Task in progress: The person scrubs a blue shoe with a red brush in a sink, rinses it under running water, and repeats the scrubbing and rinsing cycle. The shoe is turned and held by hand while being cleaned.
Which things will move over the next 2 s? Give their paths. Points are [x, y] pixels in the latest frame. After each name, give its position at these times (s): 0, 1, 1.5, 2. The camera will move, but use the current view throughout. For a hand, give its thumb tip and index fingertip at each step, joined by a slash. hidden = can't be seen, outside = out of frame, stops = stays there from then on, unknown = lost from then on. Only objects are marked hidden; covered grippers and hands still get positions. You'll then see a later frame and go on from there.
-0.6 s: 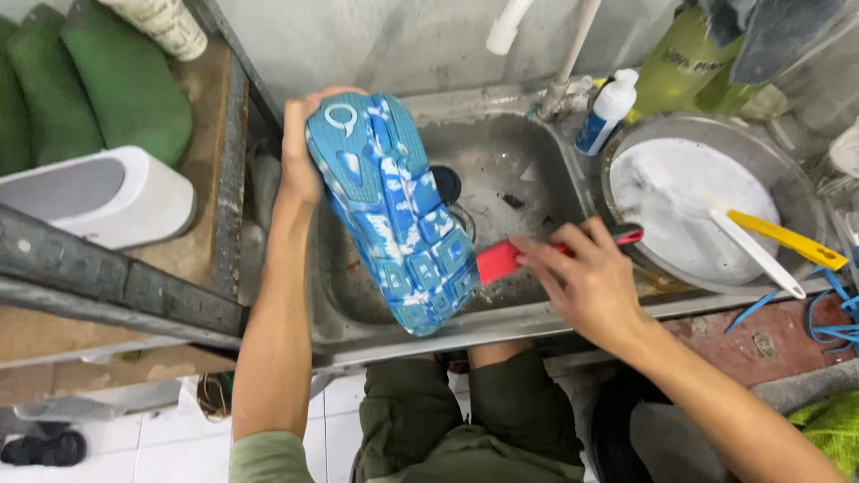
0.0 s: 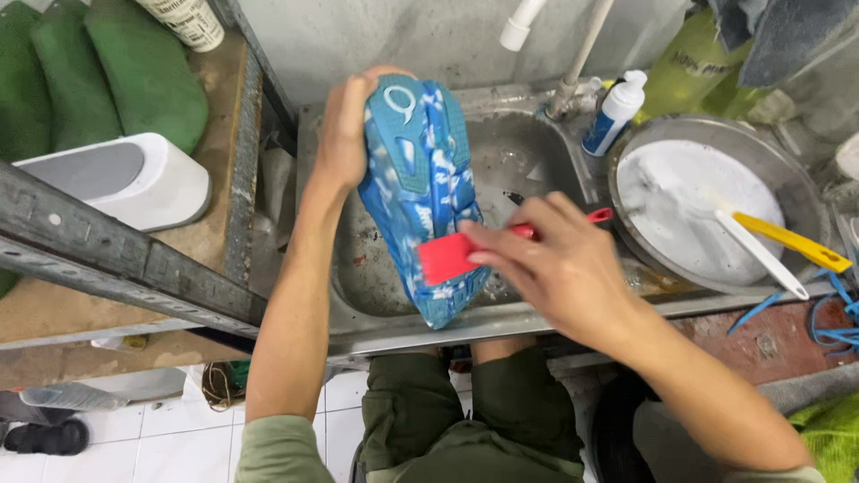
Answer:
red brush: [494, 243] [498, 248] [507, 245] [705, 224]
left hand: [367, 73]/[418, 88] [384, 77]/[428, 94] [401, 69]/[439, 94] [364, 79]/[418, 91]
right hand: [473, 263]/[466, 226] [489, 261]/[473, 230] [497, 258]/[482, 228] [683, 227]/[687, 203]

